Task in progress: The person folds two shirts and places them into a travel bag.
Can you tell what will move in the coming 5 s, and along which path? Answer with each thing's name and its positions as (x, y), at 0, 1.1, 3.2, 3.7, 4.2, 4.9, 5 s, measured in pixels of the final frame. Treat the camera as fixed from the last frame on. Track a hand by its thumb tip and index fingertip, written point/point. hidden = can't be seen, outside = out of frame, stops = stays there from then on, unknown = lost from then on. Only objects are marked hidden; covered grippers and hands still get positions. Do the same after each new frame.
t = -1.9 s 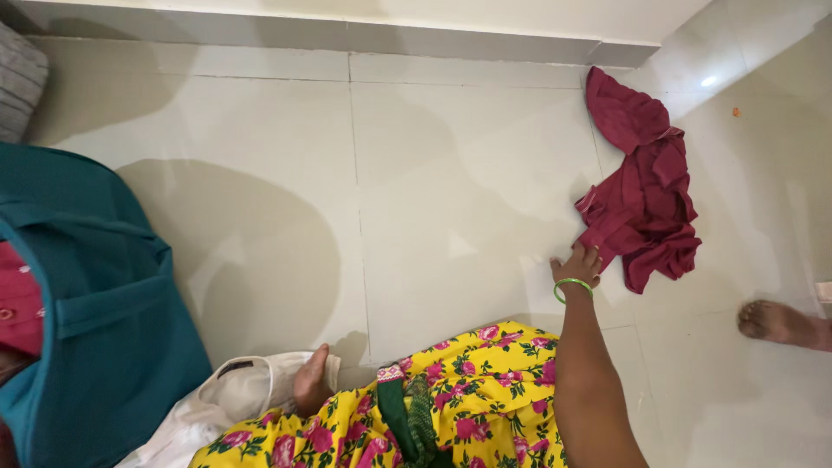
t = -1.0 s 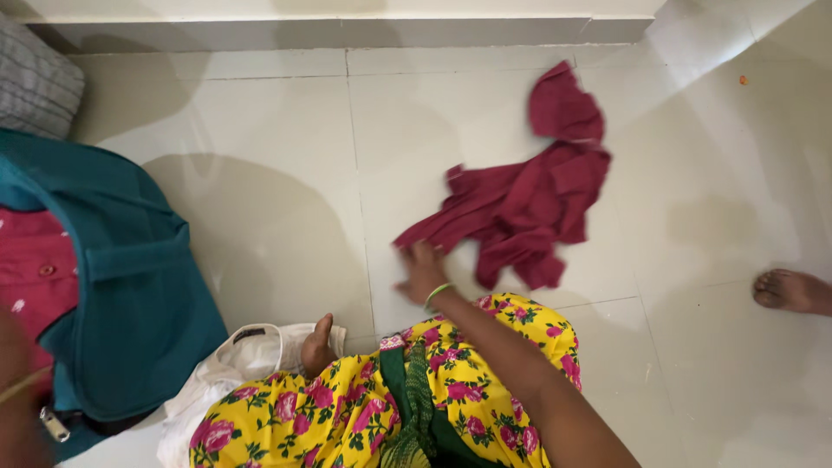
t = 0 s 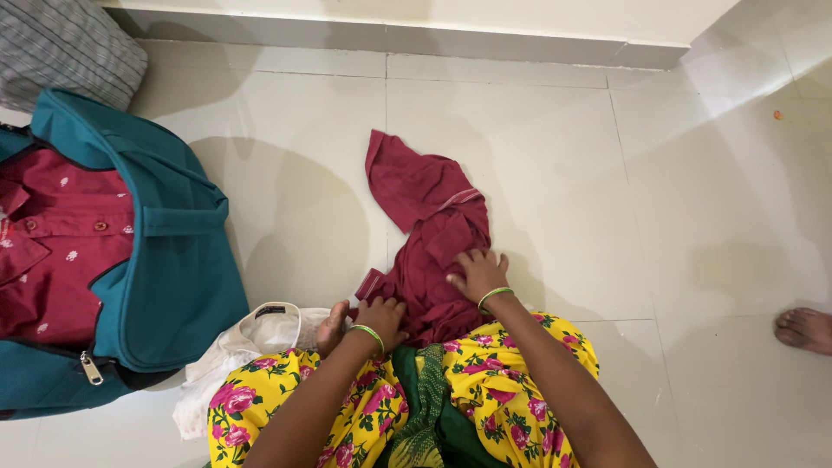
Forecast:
plain maroon long-sleeved shirt: (435, 237) (429, 248) hidden (391, 180) (389, 181) (397, 184) (399, 184)
left hand: (407, 338)/(403, 305) (382, 270)/(368, 242) unknown
right hand: (452, 280)/(458, 258) (454, 206)/(454, 196) unknown

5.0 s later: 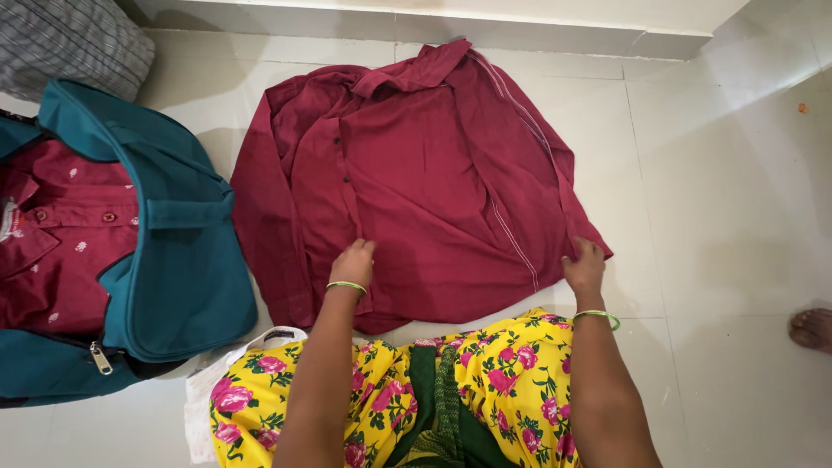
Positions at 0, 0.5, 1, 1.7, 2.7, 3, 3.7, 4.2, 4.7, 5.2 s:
left hand: (370, 260)/(372, 247) (379, 278)/(360, 254) (350, 255)/(346, 249) (371, 271)/(364, 265) (370, 282)/(365, 266) (392, 284)/(398, 271) (400, 280)/(400, 277) (409, 276)/(409, 273) (418, 278)/(419, 274) (419, 280)/(419, 276)
right hand: (562, 256)/(575, 235) (568, 256)/(575, 239) (587, 234)/(588, 227) (483, 263)/(481, 251) (530, 247)/(535, 236) (439, 287)/(426, 269) (451, 281)/(448, 275) (440, 281)/(448, 269) (431, 283)/(438, 270) (431, 284)/(437, 270)

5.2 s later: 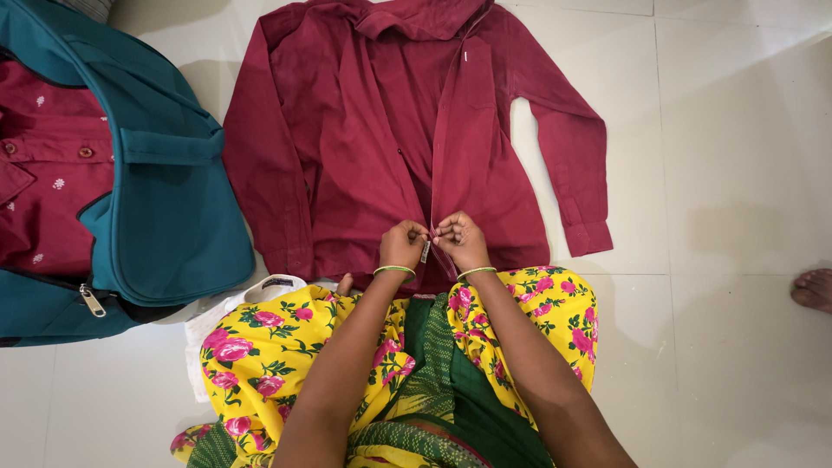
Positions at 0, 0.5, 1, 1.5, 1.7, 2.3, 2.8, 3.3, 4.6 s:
plain maroon long-sleeved shirt: (413, 146) (414, 145) (414, 147) (414, 148) (413, 147) (414, 151) (413, 153) (415, 176) (421, 182)
left hand: (423, 236)/(422, 231) (424, 236)/(421, 232) (429, 237)/(423, 235) (423, 234)/(412, 225) (423, 235)/(412, 224) (411, 257)/(401, 240) (391, 252)/(370, 201) (385, 265)/(377, 258) (408, 223)/(401, 216)
right hand: (435, 240)/(442, 226) (438, 242)/(440, 228) (433, 241)/(440, 235) (431, 240)/(437, 231) (434, 235)/(439, 229) (436, 248)/(435, 240) (457, 237)/(470, 198) (470, 261)/(477, 231) (449, 233)/(448, 224)

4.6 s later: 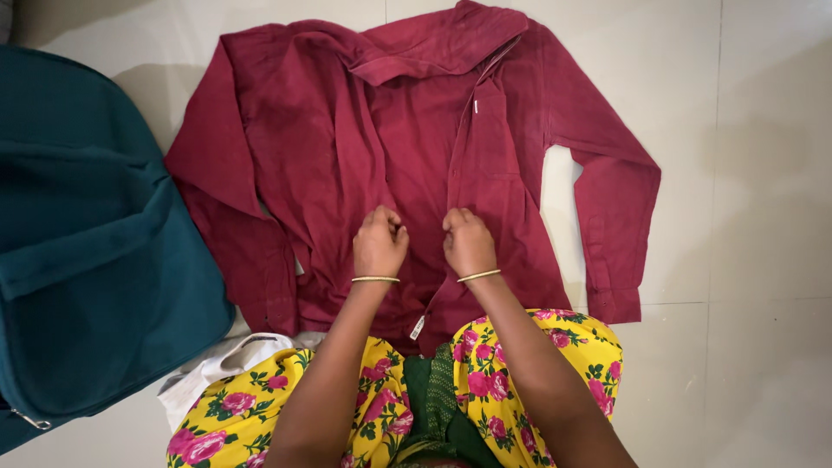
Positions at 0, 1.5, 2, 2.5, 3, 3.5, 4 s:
plain maroon long-sleeved shirt: (416, 175) (411, 182) (412, 184) (417, 183) (416, 183) (416, 183) (408, 211)
left hand: (402, 228)/(393, 221) (422, 232)/(422, 225) (429, 233)/(420, 233) (419, 229)/(414, 232) (420, 232)/(406, 222) (373, 200)/(352, 164) (351, 278)/(323, 234)
right hand: (449, 235)/(449, 226) (436, 239)/(441, 220) (431, 240)/(440, 230) (427, 246)/(437, 237) (433, 233)/(440, 225) (478, 202)/(499, 163) (495, 254)/(508, 206)

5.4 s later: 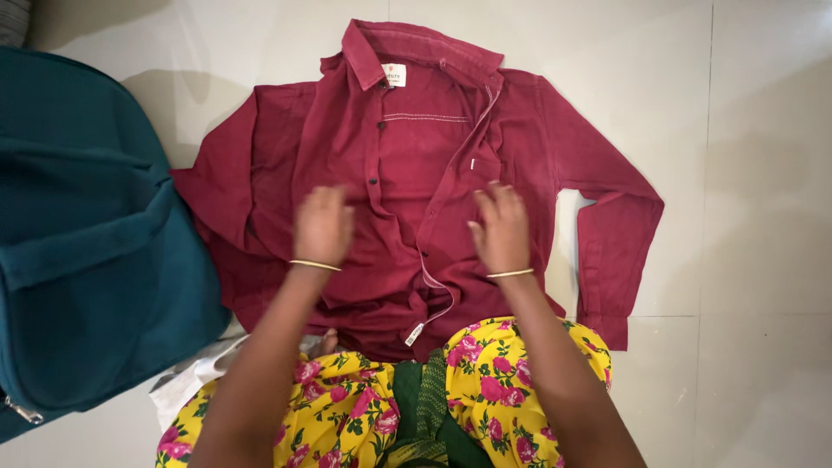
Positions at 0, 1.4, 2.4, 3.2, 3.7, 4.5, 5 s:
left hand: (350, 207)/(341, 185) (394, 238)/(390, 227) (418, 230)/(417, 226) (418, 235)/(418, 232) (423, 233)/(419, 234) (412, 238)/(403, 230) (409, 238)/(394, 205)
right hand: (467, 226)/(474, 193) (439, 223)/(454, 215) (431, 234)/(447, 221) (434, 238)/(445, 226) (431, 242)/(439, 230) (422, 245)/(434, 231) (433, 233)/(433, 214)

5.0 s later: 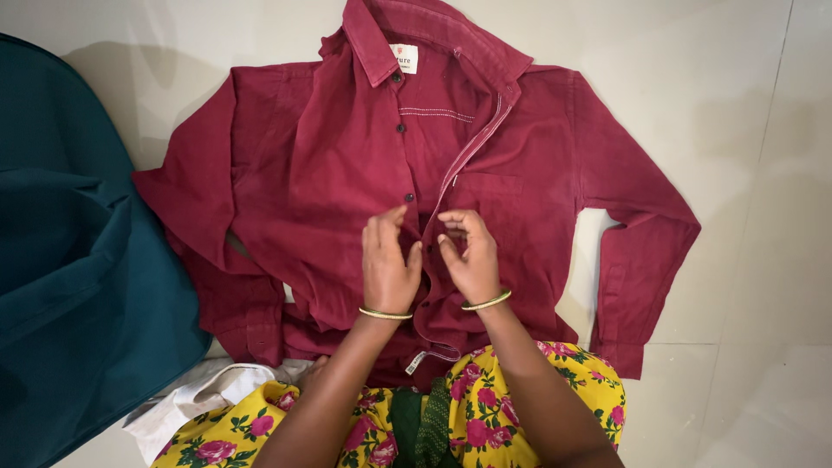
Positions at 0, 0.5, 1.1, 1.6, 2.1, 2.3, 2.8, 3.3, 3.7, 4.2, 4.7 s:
plain maroon long-sleeved shirt: (420, 208) (416, 219) stops
left hand: (417, 246)/(402, 210) (403, 266)/(403, 250) (406, 247)/(404, 240) (414, 237)/(409, 231) (420, 241)/(417, 235) (418, 241)/(415, 236) (417, 241)/(413, 238) (417, 241)/(412, 239) (426, 243)/(418, 238) (418, 240)/(412, 232) (411, 237)/(395, 217)
right hand: (443, 238)/(445, 218) (433, 276)/(422, 262) (424, 244)/(426, 232) (436, 241)/(452, 221) (433, 244)/(449, 226) (432, 245)/(447, 229) (431, 248)/(446, 232) (431, 249)/(444, 233) (432, 249)/(443, 237) (428, 252)/(440, 240) (443, 238)/(449, 219)

